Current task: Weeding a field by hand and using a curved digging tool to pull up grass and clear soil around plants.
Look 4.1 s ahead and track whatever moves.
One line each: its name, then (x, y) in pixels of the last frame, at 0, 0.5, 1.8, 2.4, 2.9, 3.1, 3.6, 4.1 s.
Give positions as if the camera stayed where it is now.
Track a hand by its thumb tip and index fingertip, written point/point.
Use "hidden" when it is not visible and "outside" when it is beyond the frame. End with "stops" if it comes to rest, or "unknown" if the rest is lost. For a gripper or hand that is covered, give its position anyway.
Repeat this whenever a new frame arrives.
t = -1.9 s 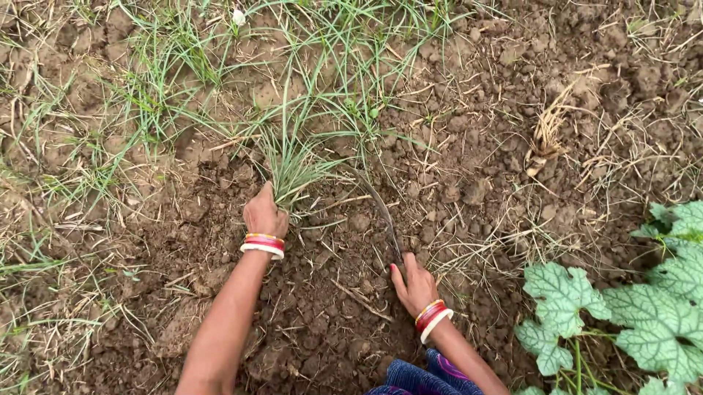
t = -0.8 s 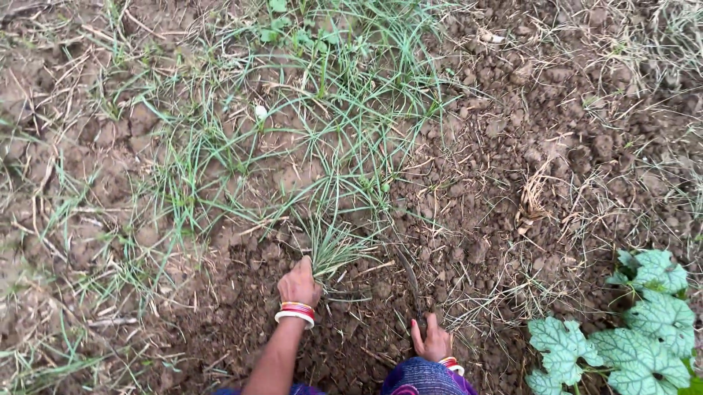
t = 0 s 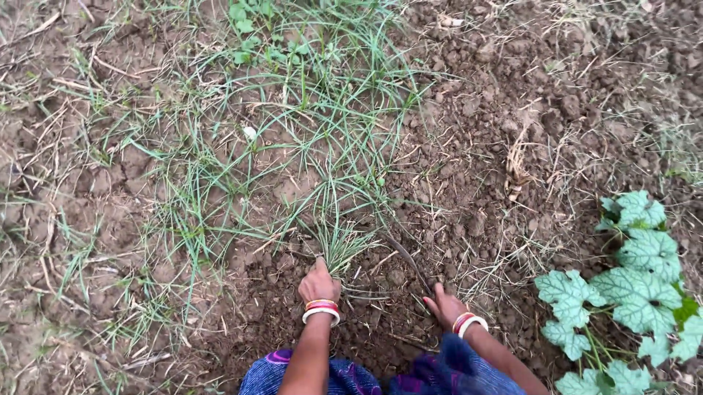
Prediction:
curved metal sickle: (410, 261) (409, 263) (417, 268) (414, 246) (444, 237) (448, 245) (451, 228) (430, 226)
bunch of green grass: (338, 248) (336, 253) (340, 258) (346, 246) (308, 224) (346, 205) (380, 183) (379, 172)
left hand: (331, 279)/(321, 269) (332, 280)/(321, 270) (338, 285)/(325, 269) (342, 273)/(333, 263) (330, 234)/(323, 232) (363, 219)/(357, 211) (391, 211)/(379, 203) (391, 198)/(375, 197)
right hand: (425, 297)/(436, 290) (422, 296)/(436, 289) (431, 304)/(433, 292) (453, 333)/(447, 322) (462, 284)/(452, 282) (475, 290)/(469, 283) (468, 280)/(478, 274) (447, 266)/(458, 255)

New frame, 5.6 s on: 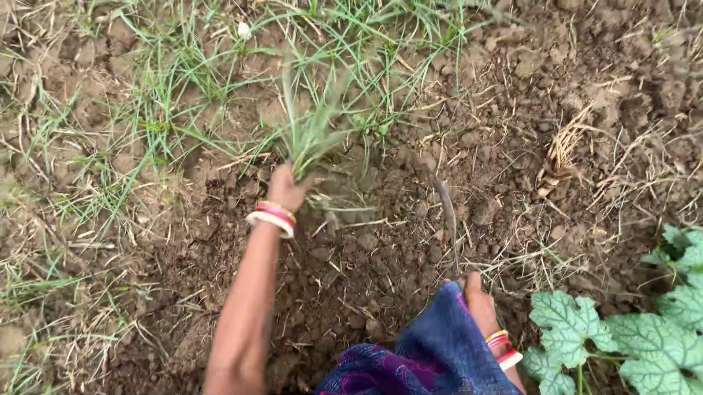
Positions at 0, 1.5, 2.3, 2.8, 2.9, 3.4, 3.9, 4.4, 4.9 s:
curved metal sickle: (450, 219) (491, 215) (471, 207) (470, 199) (467, 202) (476, 211) (516, 224) (435, 210) (404, 196)
bunch of green grass: (308, 140) (393, 142) (465, 161) (470, 149) (471, 144) (474, 143) (333, 141) (336, 140) (358, 128)
left hand: (319, 177)/(309, 153) (401, 170)/(402, 159) (442, 157)/(439, 159) (438, 157)/(438, 153) (438, 155)/(437, 150) (438, 156)/(438, 147) (343, 173)/(331, 156) (347, 167)/(341, 158) (360, 157)/(342, 141)
right hand: (448, 283)/(463, 285) (481, 280)/(493, 273) (467, 251)/(478, 252) (468, 239)/(477, 247) (468, 241)/(477, 249) (477, 260)/(483, 260) (492, 289)/(510, 276) (439, 269)/(446, 254) (414, 245)/(421, 240)

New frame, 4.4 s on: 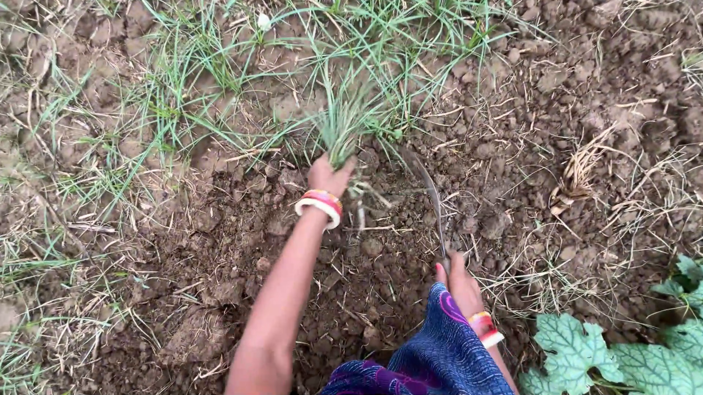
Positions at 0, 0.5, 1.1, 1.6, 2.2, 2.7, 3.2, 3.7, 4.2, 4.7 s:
curved metal sickle: (437, 208) (408, 192) (430, 222) (428, 203) (419, 194) (463, 212) (423, 186) (428, 212) (419, 196) (463, 219)
bunch of green grass: (342, 132) (364, 121) (347, 137) (375, 122) (375, 123) (356, 124) (386, 109) (382, 136) (366, 131) (342, 124)
left hand: (352, 160)/(346, 151) (365, 151)/(348, 134) (362, 162)/(360, 152) (375, 156)/(361, 143) (372, 154)/(360, 147) (369, 155)/(367, 148) (376, 144)/(366, 132) (379, 161)/(372, 146) (376, 156)/(345, 142) (367, 144)/(351, 135)
right hand: (438, 267)/(447, 253) (414, 242)/(422, 238) (436, 289)/(443, 277) (433, 257)/(444, 254) (427, 243)/(439, 243) (461, 282)/(469, 272) (429, 239)/(439, 243) (444, 274)/(449, 272) (426, 245)/(438, 243) (463, 288)/(475, 282)

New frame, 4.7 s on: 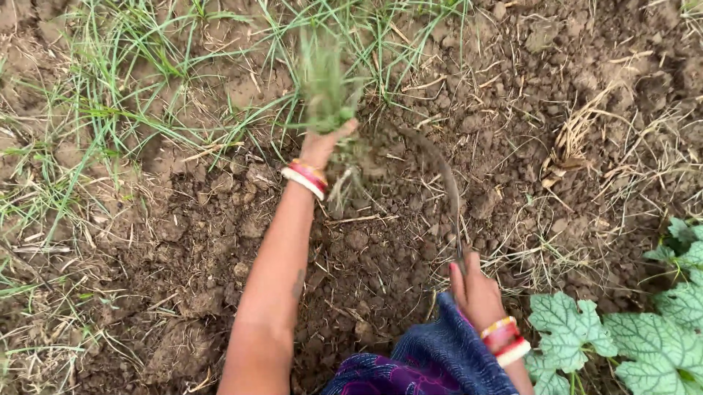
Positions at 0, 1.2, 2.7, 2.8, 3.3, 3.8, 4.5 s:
curved metal sickle: (453, 197) (419, 162) (395, 188) (385, 190) (375, 187) (421, 185) (387, 143)
bunch of green grass: (325, 99) (382, 79) (275, 133) (282, 132) (319, 110) (301, 102) (296, 90)
left hand: (352, 120)/(335, 111) (375, 115)/(363, 106) (287, 168)/(280, 159) (302, 163)/(283, 157) (311, 154)/(303, 145) (270, 139)/(264, 125) (284, 124)/(275, 123)
right hand: (453, 268)/(464, 261) (428, 214)/(438, 213) (415, 244)/(422, 226) (407, 242)/(416, 227) (388, 231)/(408, 229) (448, 256)/(460, 247) (423, 201)/(442, 196)

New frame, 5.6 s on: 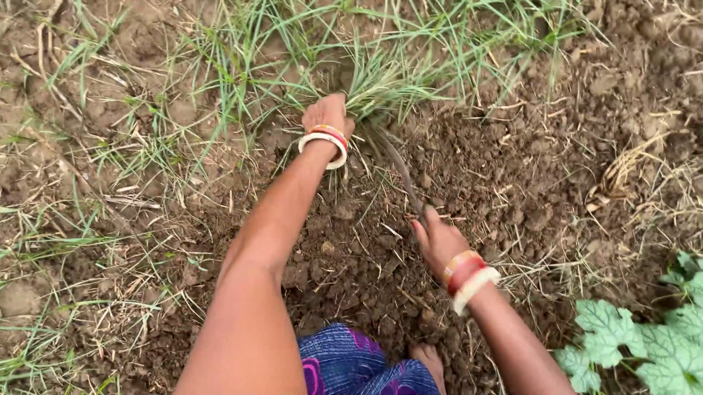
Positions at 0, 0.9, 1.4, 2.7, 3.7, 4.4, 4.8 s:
curved metal sickle: (403, 173) (416, 181) (412, 158) (458, 158) (416, 143) (396, 154) (419, 137)
bunch of green grass: (373, 92) (354, 78) (294, 48) (365, 114) (356, 60) (346, 59) (321, 43)
left hand: (345, 123)/(338, 116) (351, 104)/(345, 91) (303, 76)/(282, 90) (327, 137)/(331, 124) (339, 93)/(332, 79) (331, 89)/(332, 77) (327, 75)/(313, 75)
right hand: (416, 223)/(425, 217) (433, 238)/(438, 239) (427, 214)/(438, 208) (468, 221)/(481, 220) (423, 199)/(433, 203) (419, 202)/(423, 206) (427, 198)/(437, 201)

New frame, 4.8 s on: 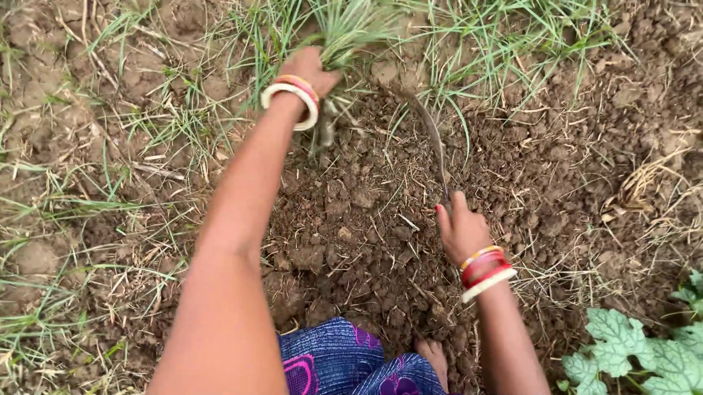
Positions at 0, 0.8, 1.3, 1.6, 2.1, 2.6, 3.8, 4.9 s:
curved metal sickle: (436, 145) (408, 128) (466, 137) (412, 166) (365, 169) (318, 172) (354, 146) (355, 145)
bunch of green grass: (345, 39) (388, 48) (356, 43) (306, 120) (188, 117) (256, 97) (262, 88) (213, 82)
left hand: (348, 73)/(333, 72) (353, 58)/(357, 59) (367, 84)/(378, 39) (280, 155)/(277, 140) (216, 152)/(204, 142) (250, 144)/(239, 136) (272, 116)/(248, 111) (234, 101)/(229, 92)
right hand: (439, 208)/(449, 211) (410, 174)/(422, 176) (468, 210)/(477, 203) (436, 221)/(442, 200) (405, 224)/(416, 208) (351, 230)/(362, 214) (377, 206)/(388, 185) (378, 213)/(386, 197)

